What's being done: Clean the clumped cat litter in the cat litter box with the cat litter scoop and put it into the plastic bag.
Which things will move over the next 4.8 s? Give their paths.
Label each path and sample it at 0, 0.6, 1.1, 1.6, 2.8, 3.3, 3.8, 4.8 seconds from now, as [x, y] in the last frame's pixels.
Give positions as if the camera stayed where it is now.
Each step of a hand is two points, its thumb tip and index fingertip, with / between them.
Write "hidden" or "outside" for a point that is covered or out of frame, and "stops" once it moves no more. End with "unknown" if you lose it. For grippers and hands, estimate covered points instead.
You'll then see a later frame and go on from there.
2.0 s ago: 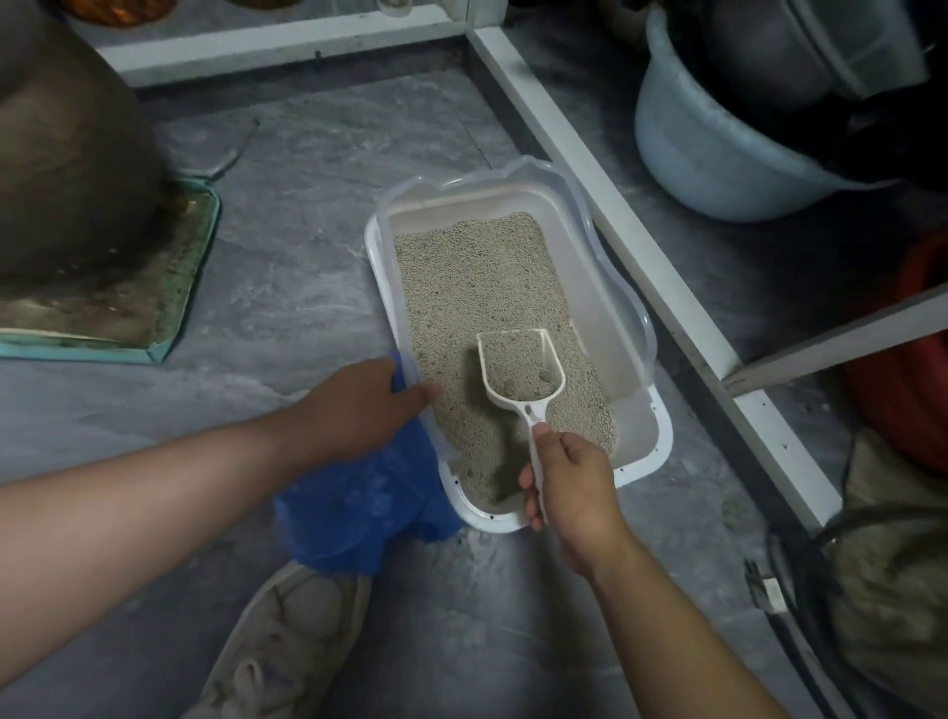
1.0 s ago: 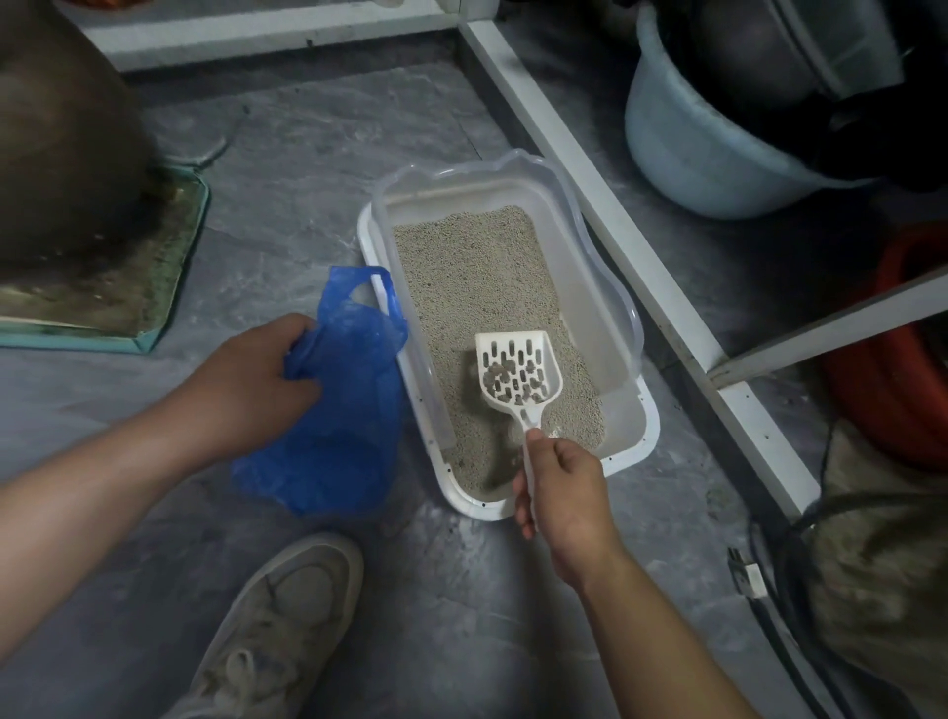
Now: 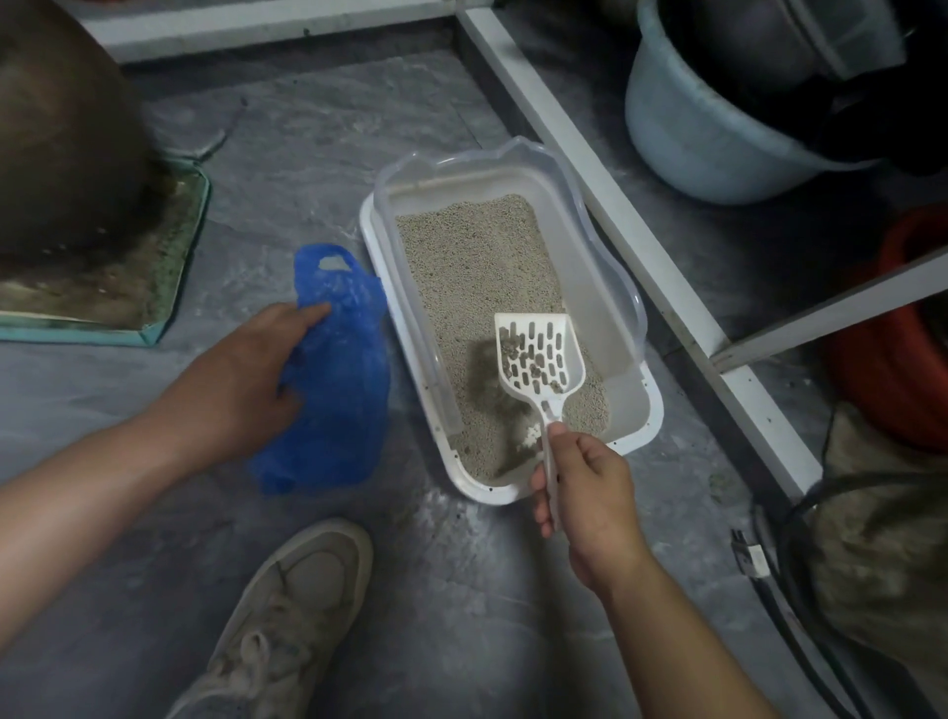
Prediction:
white slotted litter scoop: [544, 378] [381, 409] [350, 440] [341, 446] [326, 400] [348, 409] [348, 414] [339, 400]
blue plastic bag: [333, 385] [301, 375] [264, 378] [266, 398] [249, 385] [269, 394] [293, 376] [281, 377]
left hand: [284, 393]/[327, 307] [247, 389]/[299, 294] [192, 392]/[257, 302] [211, 403]/[273, 311] [232, 473]/[271, 303] [184, 413]/[286, 377] [252, 431]/[263, 312] [263, 465]/[249, 304]
right hand: [556, 424]/[540, 456] [408, 464]/[405, 512] [362, 468]/[368, 510] [359, 475]/[371, 512] [343, 440]/[350, 427] [361, 450]/[363, 444] [366, 455]/[367, 458] [361, 440]/[365, 428]

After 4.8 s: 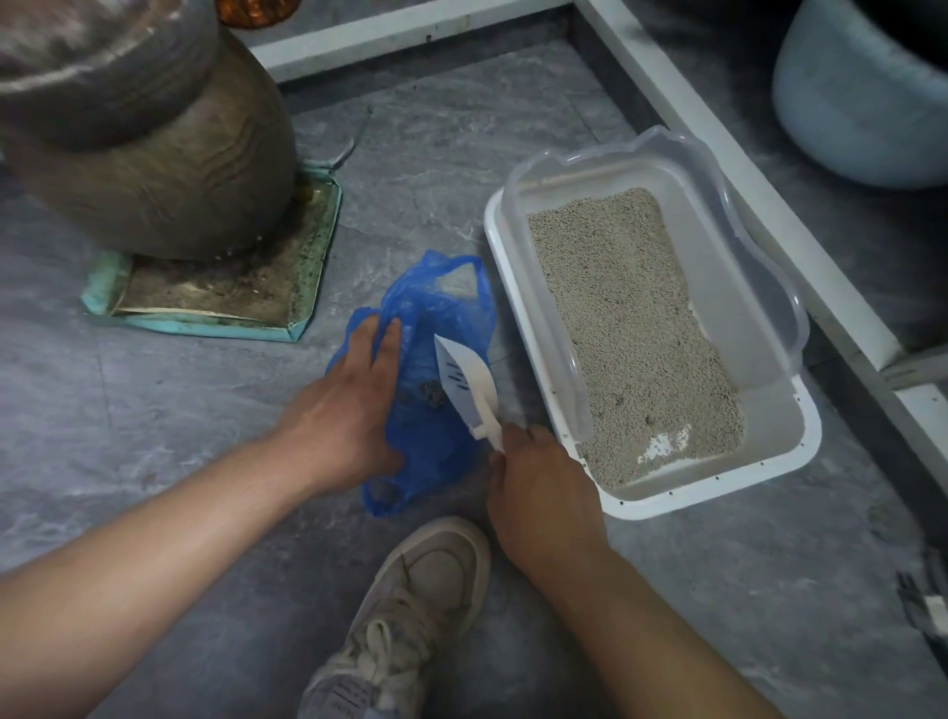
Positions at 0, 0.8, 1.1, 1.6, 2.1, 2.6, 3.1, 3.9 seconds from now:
white slotted litter scoop: [476, 403] [482, 398] [497, 398] [714, 309] [694, 390] [676, 411] [719, 378] [657, 466]
blue plastic bag: [422, 378] [422, 375] [424, 373] [444, 375] [454, 374] [450, 369] stops
left hand: [404, 462]/[396, 308] [410, 453]/[386, 305] [419, 446]/[390, 301] [473, 420]/[426, 300] [574, 357]/[479, 289] [591, 368]/[481, 287] [567, 369]/[484, 290] [558, 370]/[482, 288]
right hand: [498, 445]/[498, 432] [502, 451]/[502, 421] [519, 437]/[520, 441] [743, 363]/[736, 389] [758, 436]/[728, 410] [744, 437]/[719, 419] [775, 407]/[754, 388] [698, 474]/[690, 505]

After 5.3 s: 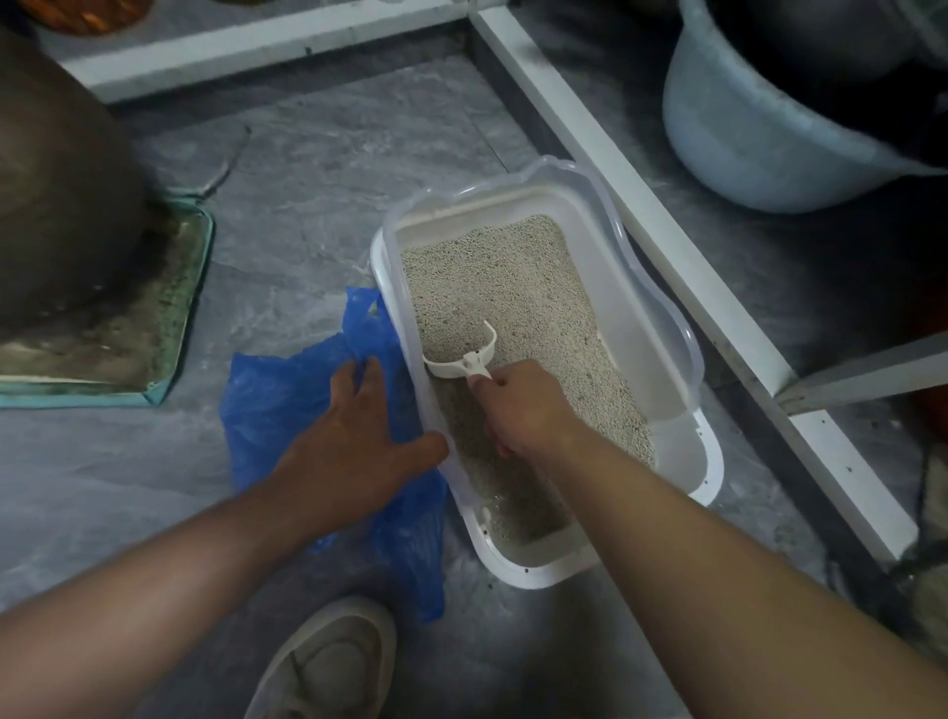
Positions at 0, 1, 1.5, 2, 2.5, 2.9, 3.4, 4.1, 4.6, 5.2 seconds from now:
white slotted litter scoop: [467, 359] [445, 317] [452, 314] [472, 331] [452, 309] [453, 301] [489, 318] [529, 406] [570, 422] [571, 432]
blue plastic bag: [329, 437] [329, 430] [327, 430] [332, 422] [328, 423] [329, 420] [334, 429] [334, 451] [322, 459] [323, 466]
left hand: [443, 437]/[372, 347] [442, 437]/[374, 350] [440, 439]/[374, 349] [445, 438]/[378, 347] [436, 438]/[377, 351] [443, 435]/[382, 346] [441, 440]/[379, 348] [461, 437]/[393, 373] [370, 464]/[347, 376] [331, 482]/[335, 388]
right hand: [473, 372]/[480, 406] [446, 333]/[441, 367] [454, 332]/[458, 359] [490, 350]/[492, 375] [456, 328]/[451, 352] [461, 326]/[453, 344] [502, 353]/[494, 376] [546, 455]/[541, 487] [576, 472]/[565, 497] [577, 475]/[566, 494]

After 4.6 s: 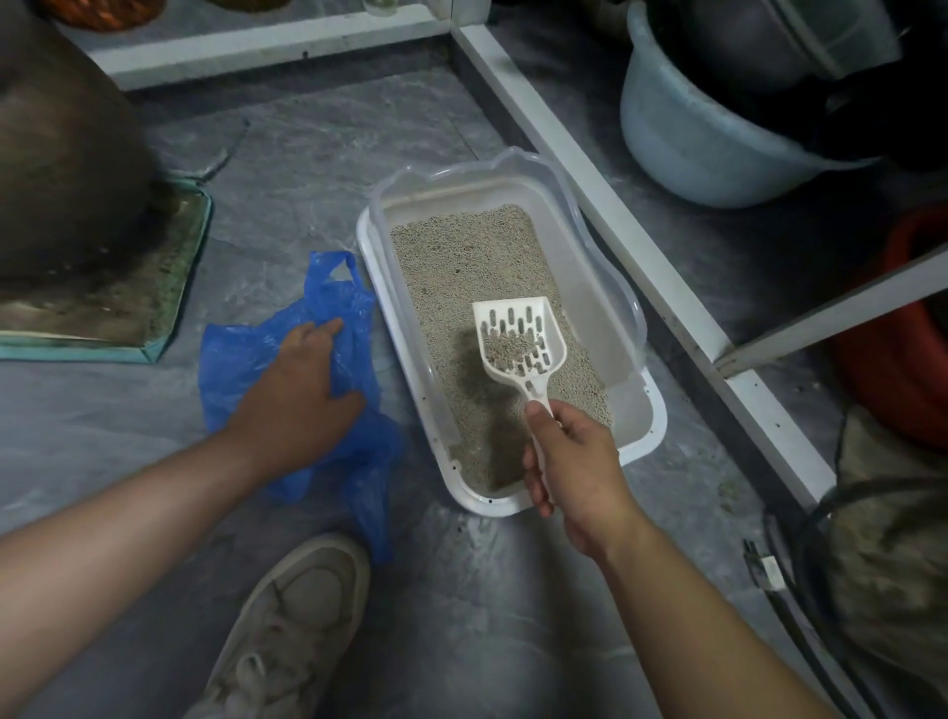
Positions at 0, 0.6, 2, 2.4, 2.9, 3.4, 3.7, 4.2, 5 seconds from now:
white slotted litter scoop: [526, 362] [528, 373] [470, 315] [473, 319] [501, 355] [462, 386] [446, 350] [431, 299] [460, 270]
blue plastic bag: [308, 393] [309, 398] [322, 374] [321, 377] [321, 377] [319, 381] [317, 380] [317, 379] [316, 366]
left hand: [351, 399]/[332, 323] [316, 411]/[322, 332] [423, 363]/[362, 304] [427, 362]/[358, 304] [420, 362]/[370, 317] [418, 366]/[355, 308] [419, 365]/[358, 308] [412, 366]/[357, 311] [411, 361]/[362, 312]
right hand: [531, 405]/[521, 426] [533, 410]/[523, 427] [492, 338]/[489, 346] [498, 345]/[499, 345] [514, 373]/[507, 383] [472, 398]/[461, 406] [450, 364]/[437, 368] [433, 318]/[414, 301] [467, 281]/[461, 294]

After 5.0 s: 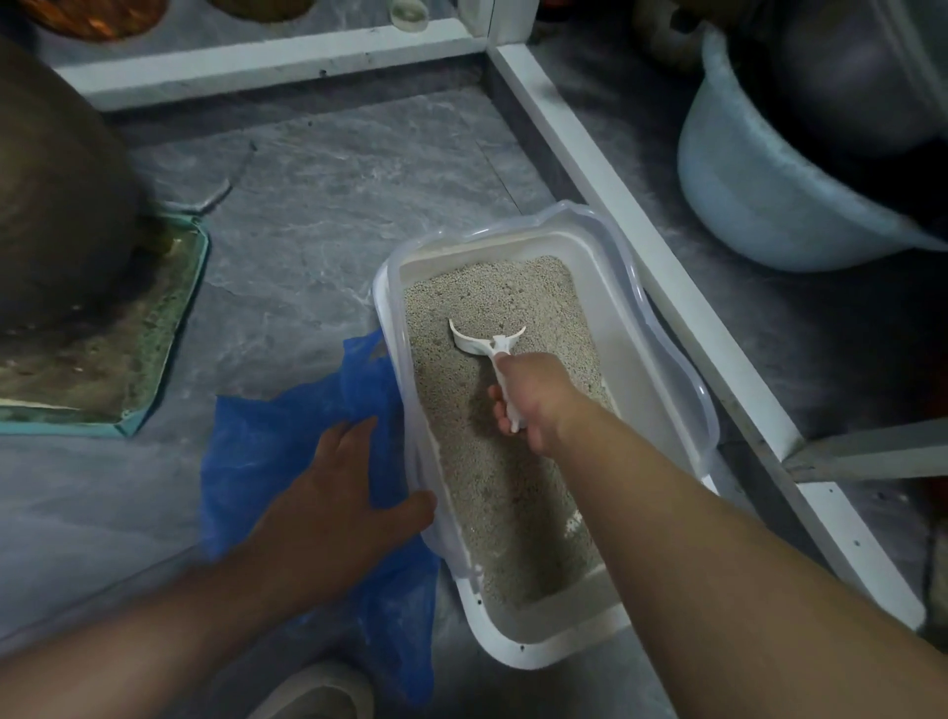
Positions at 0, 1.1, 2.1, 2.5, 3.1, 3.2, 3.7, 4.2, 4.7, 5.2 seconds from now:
white slotted litter scoop: [493, 347] [525, 381] [549, 433] [566, 450] [584, 457] [583, 447] [576, 514] [539, 532] [503, 440] [561, 441]
blue plastic bag: [318, 489] [321, 489] [305, 519] [310, 529] [306, 533] [302, 532] [295, 542] [302, 533] stops
left hand: [439, 495]/[376, 403] [445, 491]/[381, 398] [335, 526]/[325, 439] [312, 545]/[319, 447] [293, 547]/[305, 448] [277, 547]/[295, 446] [299, 538]/[295, 463] [290, 537]/[300, 463] stops
right hand: [500, 359]/[493, 377] [543, 425]/[529, 453] [576, 500]/[565, 538] [593, 525]/[583, 562] [615, 540]/[600, 567] [612, 536]/[597, 561] [607, 575]/[603, 614] [565, 580]/[569, 626] [526, 506]/[514, 544] [581, 514]/[577, 563]

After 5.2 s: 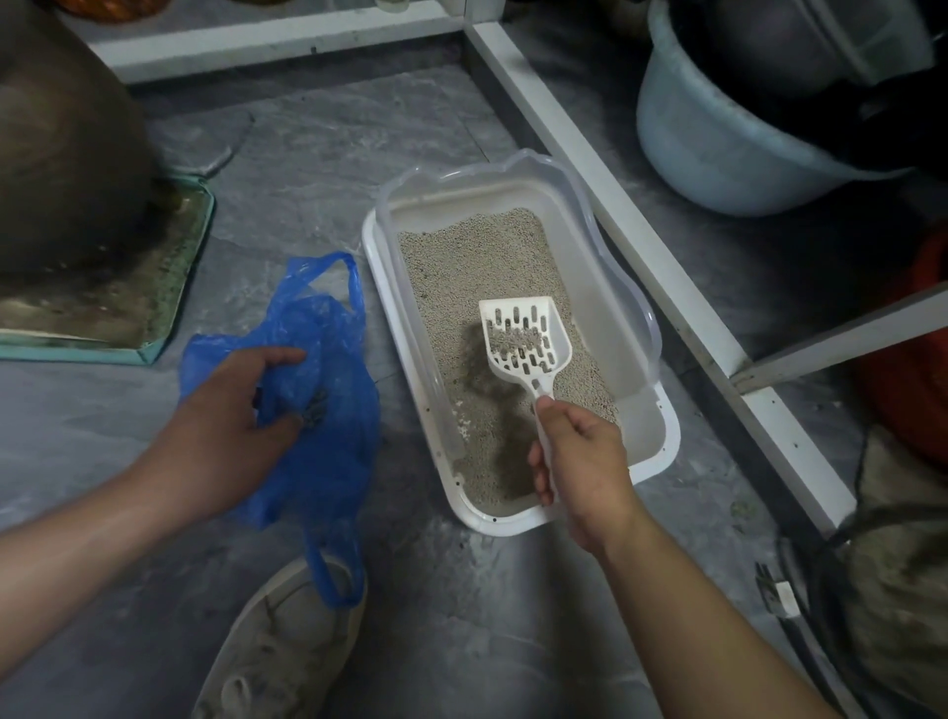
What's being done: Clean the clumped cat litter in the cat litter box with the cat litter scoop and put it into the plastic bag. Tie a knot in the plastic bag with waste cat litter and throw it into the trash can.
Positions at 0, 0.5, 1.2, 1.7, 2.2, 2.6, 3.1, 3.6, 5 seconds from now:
white slotted litter scoop: [530, 360] [513, 366] [416, 361] [470, 350] [520, 381] [500, 374] [507, 361] [507, 361] hidden
blue plastic bag: [308, 412] [306, 416] [286, 412] [292, 410] [295, 413] [284, 413] [244, 396] hidden hidden
left hand: [294, 416]/[302, 355] [293, 417]/[300, 354] [262, 417]/[271, 346] [268, 414]/[277, 345] [275, 421]/[285, 352] [243, 417]/[255, 346] [199, 378]/[187, 326] unknown
right hand: [539, 399]/[535, 436] [531, 407]/[516, 433] [421, 424]/[401, 434] [474, 406]/[464, 436] [528, 404]/[531, 438] [492, 371]/[508, 351] [304, 508]/[308, 503] unknown

